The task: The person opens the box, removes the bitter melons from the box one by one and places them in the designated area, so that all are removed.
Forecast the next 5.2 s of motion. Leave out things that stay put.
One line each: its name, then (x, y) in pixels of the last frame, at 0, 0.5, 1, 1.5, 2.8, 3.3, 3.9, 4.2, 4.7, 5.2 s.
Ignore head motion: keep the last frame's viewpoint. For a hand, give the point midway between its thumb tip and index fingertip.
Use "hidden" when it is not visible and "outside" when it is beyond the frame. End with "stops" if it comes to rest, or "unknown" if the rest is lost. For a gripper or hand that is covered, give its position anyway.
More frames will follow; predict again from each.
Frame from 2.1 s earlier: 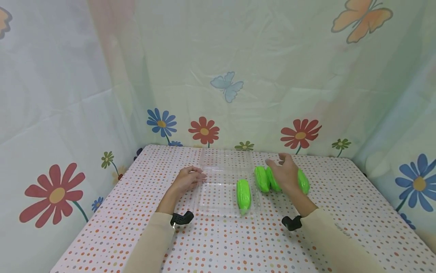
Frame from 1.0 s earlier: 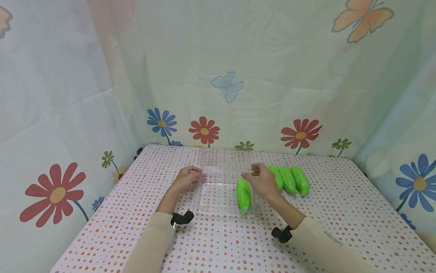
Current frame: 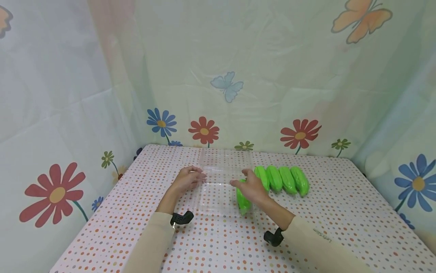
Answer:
green toy bitter melon: (243, 196) (243, 196) (238, 195) (235, 196) (233, 192) (234, 185) (238, 181) (243, 176) (247, 173) (254, 171)
right hand: (247, 175) (246, 178) (243, 183) (241, 188) (237, 183) (240, 175) (244, 171) (249, 168) (254, 166) (263, 163)

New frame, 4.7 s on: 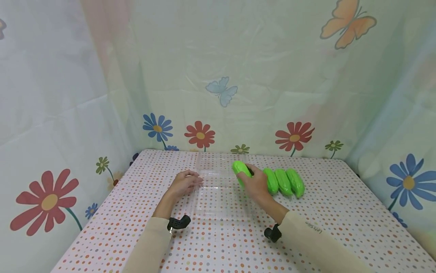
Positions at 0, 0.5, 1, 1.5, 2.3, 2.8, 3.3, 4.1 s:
green toy bitter melon: (243, 176) (250, 173) (259, 172) (269, 171) (281, 168) (292, 168) (302, 170) (316, 175)
right hand: (250, 168) (259, 166) (268, 166) (278, 164) (291, 161) (302, 162) (312, 163) (328, 169)

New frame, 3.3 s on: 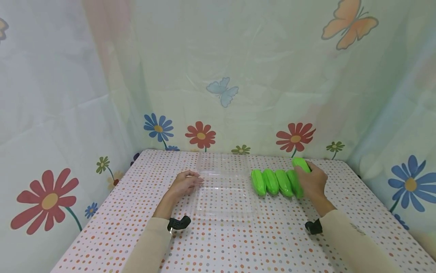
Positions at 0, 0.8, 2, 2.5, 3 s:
green toy bitter melon: (303, 171) (317, 176) (308, 182) stops
right hand: (313, 164) (329, 170) (319, 173) (319, 173) (324, 171)

